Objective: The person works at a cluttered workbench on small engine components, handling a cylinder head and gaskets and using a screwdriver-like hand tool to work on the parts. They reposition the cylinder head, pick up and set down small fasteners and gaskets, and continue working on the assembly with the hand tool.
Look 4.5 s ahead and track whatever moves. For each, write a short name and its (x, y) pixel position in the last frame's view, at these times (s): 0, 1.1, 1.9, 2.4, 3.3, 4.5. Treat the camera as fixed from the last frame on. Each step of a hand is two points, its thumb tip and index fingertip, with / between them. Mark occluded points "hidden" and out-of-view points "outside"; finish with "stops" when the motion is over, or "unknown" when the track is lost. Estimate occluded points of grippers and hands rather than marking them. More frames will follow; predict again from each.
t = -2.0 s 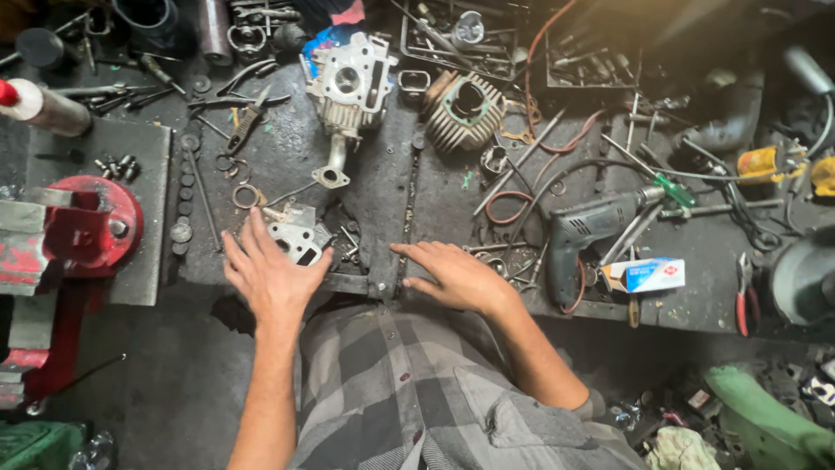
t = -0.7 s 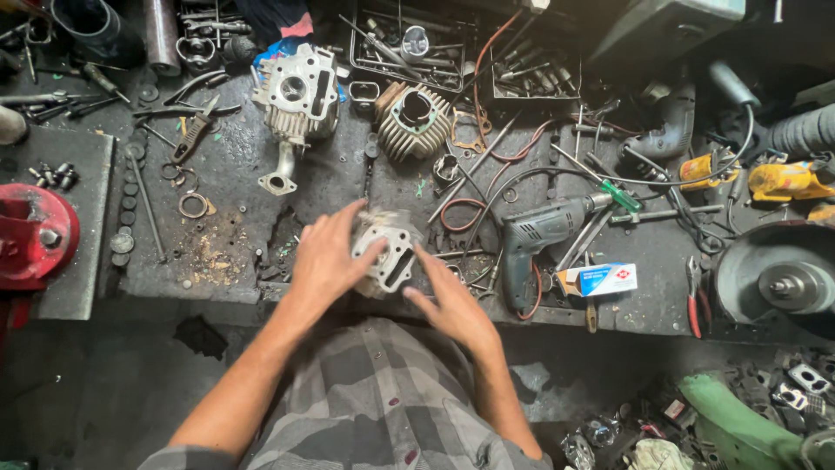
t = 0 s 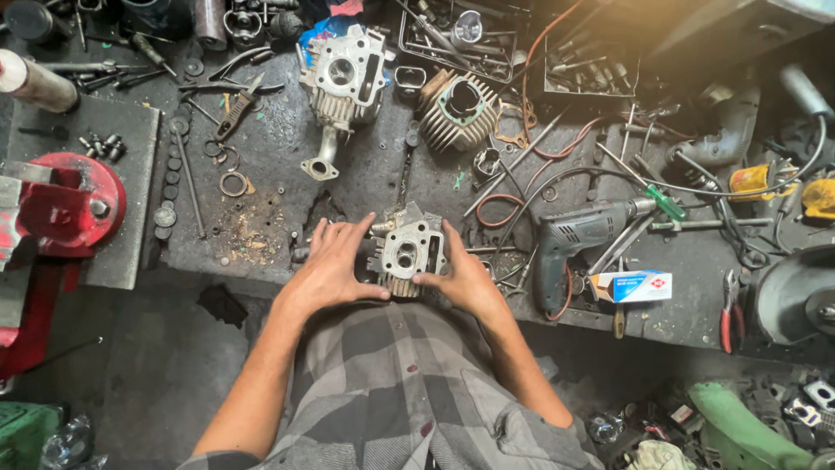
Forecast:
bare aluminium cylinder head: (410, 252) (408, 222) (418, 219) (416, 233) (402, 201) hidden
green-handled screwdriver: (643, 184) (643, 184) (690, 183) (629, 167) hidden hidden
left hand: (384, 300)/(367, 213) (394, 257)/(355, 202) (439, 260)/(422, 193) (417, 276)/(449, 234) unknown
right hand: (413, 279)/(444, 218) (464, 204)/(478, 174) (683, 172)/(712, 155) (635, 157)/(638, 136) (477, 175)/(470, 170) (498, 209)/(484, 223)

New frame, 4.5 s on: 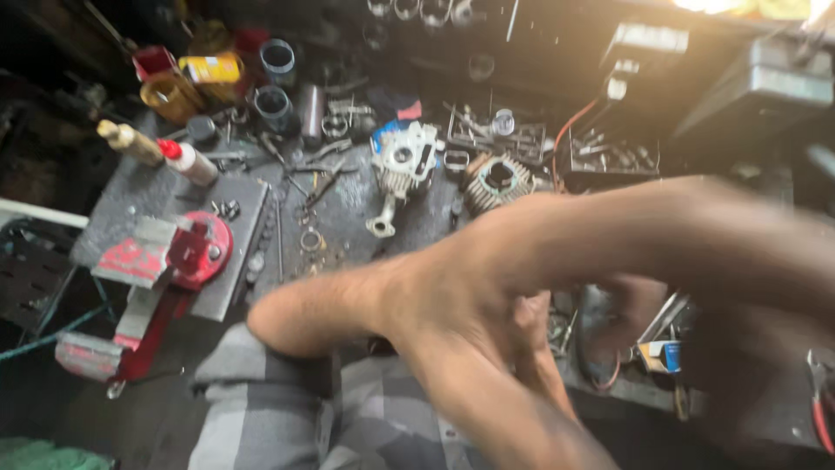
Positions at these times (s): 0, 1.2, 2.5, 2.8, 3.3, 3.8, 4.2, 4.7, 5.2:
bare aluminium cylinder head: hidden (456, 289) (454, 278) (455, 273) (459, 284) (466, 288) (468, 290) (472, 299) (474, 292)
green-handled screwdriver: hidden hidden hidden (489, 308) (491, 284) (530, 250) (514, 313) (504, 299) (494, 286)
left hand: outside/(718, 469) (465, 336)/(435, 260) (482, 310)/(422, 253) (477, 306)/(419, 262) (442, 247)/(443, 237) (442, 261)/(439, 250) (445, 266)/(431, 250) (451, 259)/(446, 245) (454, 254)/(448, 245)
right hand: (534, 266)/(522, 279) (483, 246)/(481, 265) (511, 252)/(492, 268) (485, 286)/(474, 292) (518, 268)/(495, 282) (548, 231)/(534, 258) (573, 288)/(550, 308) (454, 278)/(456, 283) (543, 274)/(527, 288)

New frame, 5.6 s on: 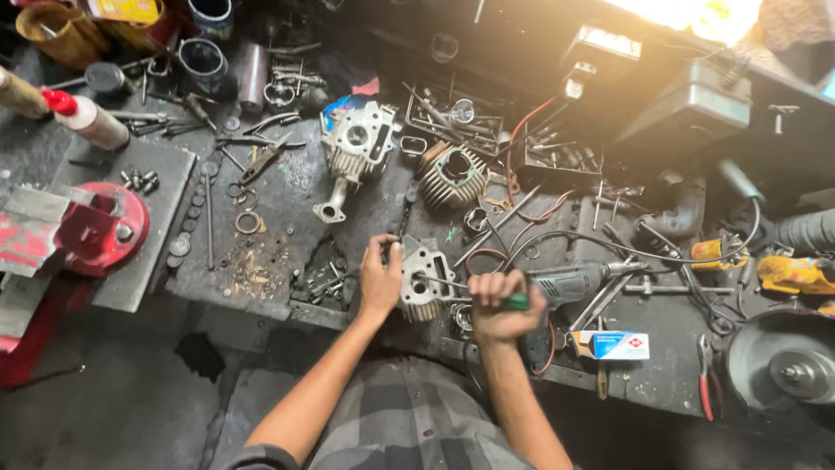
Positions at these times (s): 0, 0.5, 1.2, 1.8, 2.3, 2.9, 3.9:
bare aluminium cylinder head: (421, 282) (421, 284) (413, 301) (413, 300) (412, 298) (410, 297) (394, 298)
green-handled screwdriver: (478, 290) (535, 307) (482, 311) (453, 310) (453, 309) (444, 299) (445, 302)
left hand: (400, 239)/(396, 231) (431, 330)/(377, 253) (416, 318)/(386, 270) (423, 316)/(384, 277) (425, 319)/(385, 276) (425, 318)/(385, 275) (394, 319)/(376, 288)
right hand: (535, 287)/(508, 298) (624, 318)/(592, 320) (534, 352)/(504, 339) (482, 336)/(472, 339) (468, 327)/(462, 332) (474, 311)/(466, 322) (475, 326)/(468, 328)

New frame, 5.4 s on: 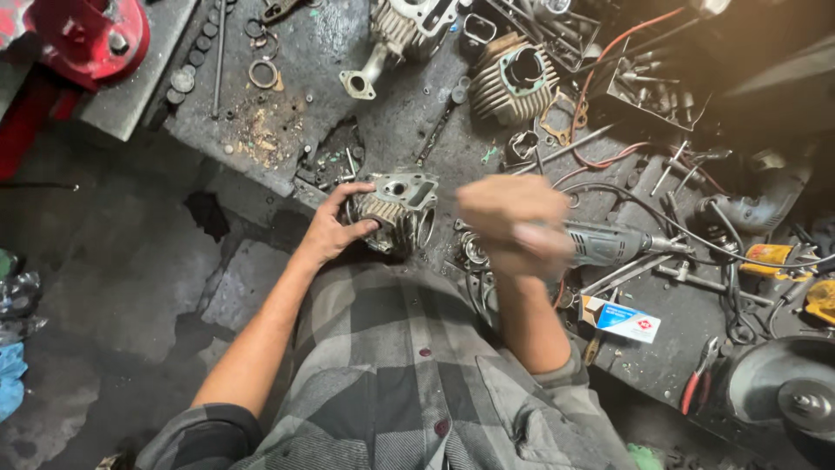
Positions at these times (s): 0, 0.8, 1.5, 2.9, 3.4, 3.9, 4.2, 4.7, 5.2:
bare aluminium cylinder head: (394, 211) (396, 213) (395, 214) (396, 213) (398, 210) (417, 212) (443, 191) (461, 217) (472, 219)
green-handled screwdriver: (502, 219) (443, 188) (457, 194) (449, 199) (445, 215) (581, 227) (602, 224) (564, 217) (583, 235)
left hand: (382, 224)/(377, 184) (382, 229)/(379, 187) (376, 232)/(378, 188) (380, 230)/(382, 182) (385, 230)/(386, 181) (410, 235)/(408, 191) (417, 246)/(435, 217) (441, 256)/(437, 189) (451, 251)/(465, 178)
right hand: (507, 223)/(497, 233) (487, 201)/(483, 214) (502, 220)/(501, 225) (493, 230)/(492, 229) (440, 245)/(455, 239) (612, 252)/(588, 251) (687, 241)/(637, 248) (642, 225)/(602, 238) (669, 257)/(622, 262)

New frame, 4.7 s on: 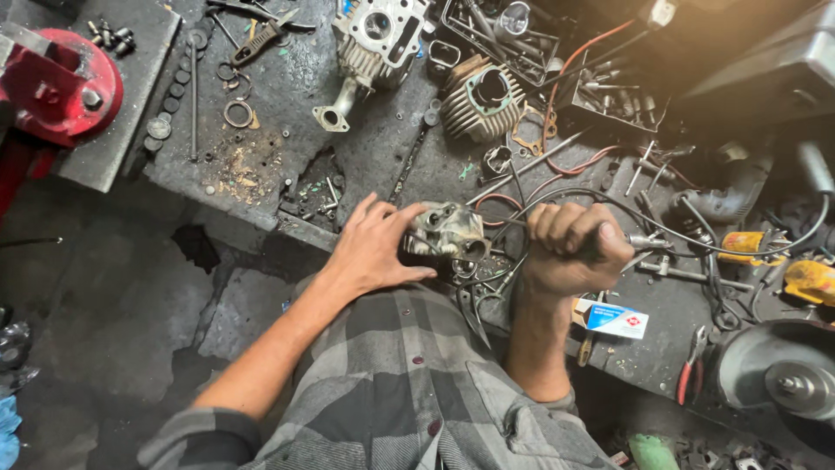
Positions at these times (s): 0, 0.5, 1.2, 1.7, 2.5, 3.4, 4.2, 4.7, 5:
bare aluminium cylinder head: (445, 234) (456, 234) (416, 219) (416, 219) (416, 220) (418, 225) (406, 213) (387, 217) (406, 220)
green-handled screwdriver: (541, 228) (561, 244) (459, 235) (453, 242) (456, 223) (457, 258) (448, 209) (412, 229) (480, 242)
left hand: (429, 273)/(419, 209) (439, 267)/(446, 194) (420, 242)/(393, 173) (415, 233)/(395, 178) (413, 233)/(404, 184) (425, 237)/(421, 191) (429, 212)/(408, 178) (413, 206)/(406, 172) (422, 216)/(408, 183)
right hand: (615, 231)/(580, 245) (642, 260)/(600, 267) (479, 270)/(474, 272) (445, 287)/(454, 280) (484, 250)/(479, 260) (484, 311)/(480, 304) (486, 218)/(475, 236) (425, 307)/(448, 292) (547, 299)/(517, 279)

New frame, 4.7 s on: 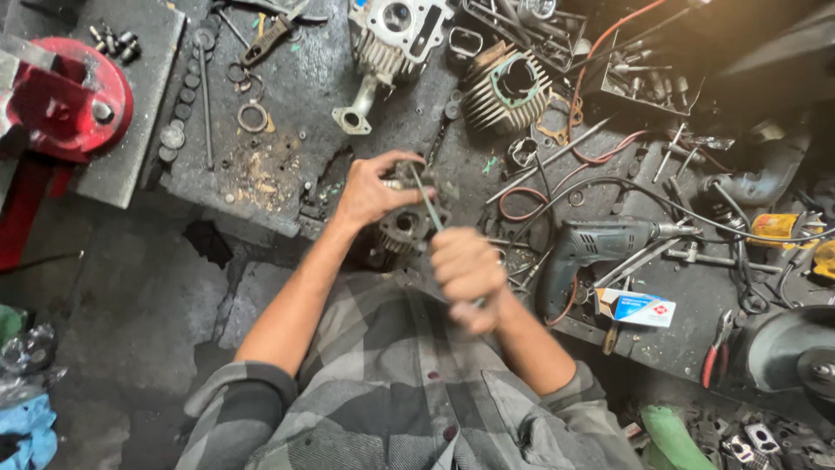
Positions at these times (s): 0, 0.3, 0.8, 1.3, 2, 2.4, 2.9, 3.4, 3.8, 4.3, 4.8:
bare aluminium cylinder head: (408, 215) (429, 218) (449, 215) (450, 212) (452, 206) (451, 208) (445, 207) (449, 204) (448, 206) (443, 205) (439, 203)
green-handled screwdriver: (444, 235) (514, 246) (550, 225) (484, 211) (494, 204) (519, 214) (545, 240) (517, 199) (551, 207) (583, 230) (478, 191)
left hand: (435, 203)/(426, 168) (445, 214)/(429, 180) (467, 216)/(449, 181) (468, 209)/(447, 176) (469, 201)/(448, 171) (464, 201)/(442, 173) (457, 196)/(437, 168) (460, 195)/(438, 169) (462, 198)/(439, 171) (458, 197)/(435, 171) (458, 198)/(435, 165)
right hand: (463, 317)/(481, 297) (591, 307)/(553, 283) (649, 296)/(597, 262) (587, 273)/(553, 252) (577, 253)/(544, 242) (567, 252)/(546, 248) (621, 294)/(572, 263) (634, 266)/(585, 239) (660, 256)/(602, 237) (666, 271)/(608, 250) (556, 212)/(520, 218)

